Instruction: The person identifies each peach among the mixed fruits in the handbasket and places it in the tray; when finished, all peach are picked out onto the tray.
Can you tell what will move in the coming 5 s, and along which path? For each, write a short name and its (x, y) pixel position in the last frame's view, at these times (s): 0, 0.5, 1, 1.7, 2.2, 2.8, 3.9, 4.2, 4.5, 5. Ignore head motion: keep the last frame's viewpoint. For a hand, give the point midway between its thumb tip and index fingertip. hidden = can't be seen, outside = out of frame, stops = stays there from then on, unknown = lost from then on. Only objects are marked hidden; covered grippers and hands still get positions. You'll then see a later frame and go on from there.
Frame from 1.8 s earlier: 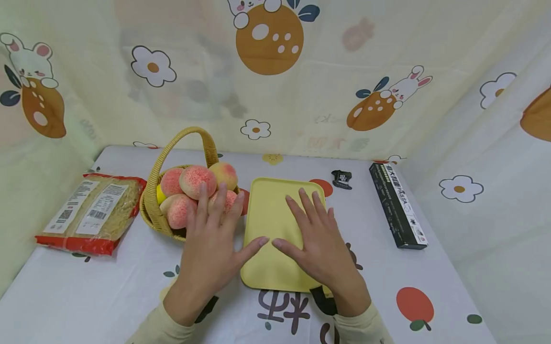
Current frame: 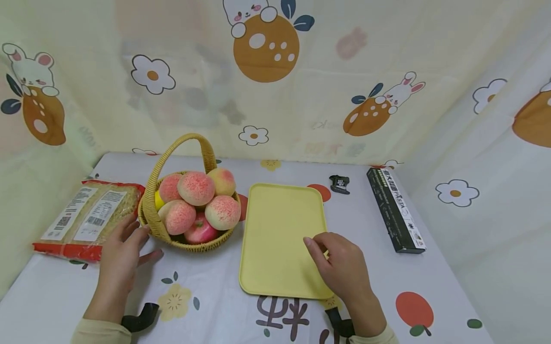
right hand: (317, 241) (315, 240) (287, 230) (250, 221) (232, 196) (209, 185) (198, 193) stops

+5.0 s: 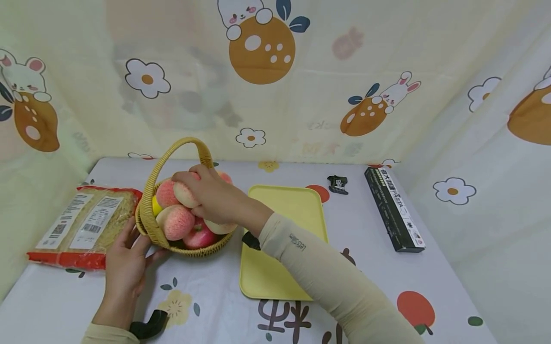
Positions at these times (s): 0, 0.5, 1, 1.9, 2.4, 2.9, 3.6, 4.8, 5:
pink and cream peach: (190, 190) (202, 184) (232, 181) (285, 186) (280, 191) (267, 192) stops
right hand: (195, 194) (206, 185) (235, 180) (285, 184) (282, 188) (270, 190) (268, 191) (279, 190) (279, 198)

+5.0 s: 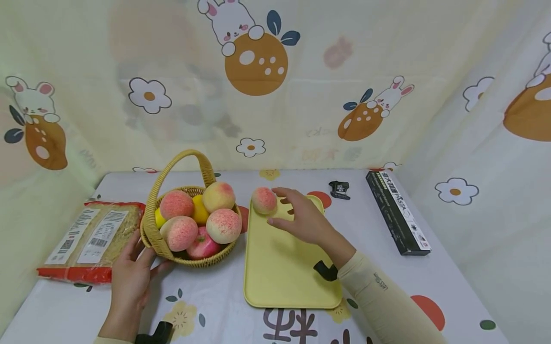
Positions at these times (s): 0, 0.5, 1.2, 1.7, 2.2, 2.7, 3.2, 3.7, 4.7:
pink and cream peach: (224, 226) (224, 226) (224, 226) (224, 226) (223, 226) (223, 226) (222, 226) (222, 228) (271, 234)
right hand: (279, 204) (279, 217) (245, 224) (229, 228) (223, 229) (221, 231) (221, 231) (224, 232) (271, 231)

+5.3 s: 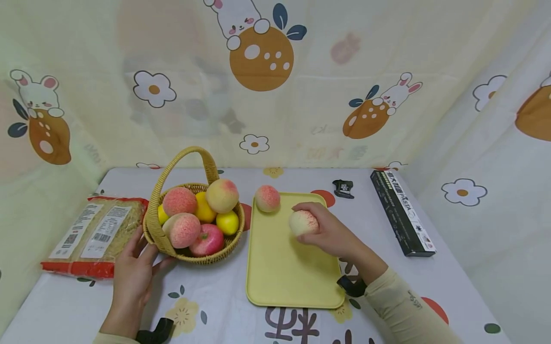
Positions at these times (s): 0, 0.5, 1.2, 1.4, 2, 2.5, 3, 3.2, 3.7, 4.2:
pink and cream peach: (303, 225) (313, 214) (307, 202) (306, 202) stops
right hand: (304, 222) (314, 211) (309, 198) (308, 196) (301, 203) (298, 204) (300, 198) (304, 197) (314, 196) (284, 199)

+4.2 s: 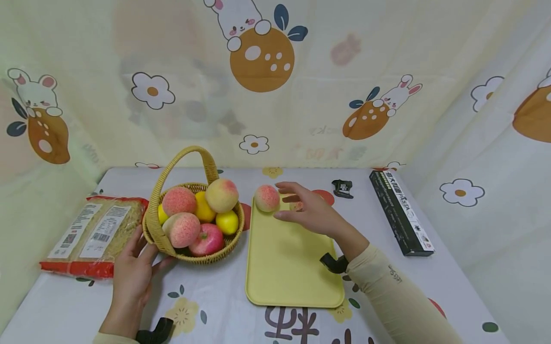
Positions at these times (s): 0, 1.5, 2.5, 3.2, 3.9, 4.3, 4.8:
yellowish peach with red tip: (222, 195) (221, 196) (220, 197) (240, 198) (272, 217) (271, 227) (266, 231)
right hand: (284, 199) (224, 193) (220, 198) (240, 199) (271, 217) (270, 226) (265, 229)

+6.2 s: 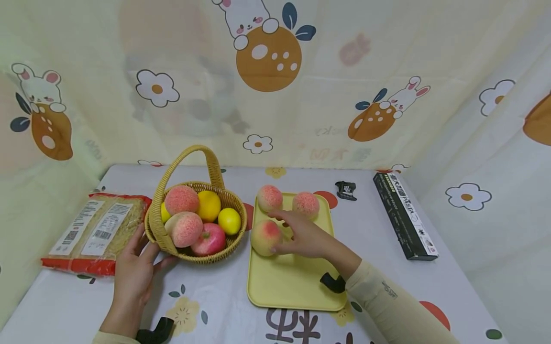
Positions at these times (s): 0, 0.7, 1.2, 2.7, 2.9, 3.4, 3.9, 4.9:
pink and cream peach: (185, 228) (185, 228) (185, 228) (183, 231) (184, 231) (184, 232) (185, 234) (255, 226)
right hand: (278, 229) (284, 230) (246, 224) (185, 233) (184, 235) (185, 234) (191, 236) (254, 231)

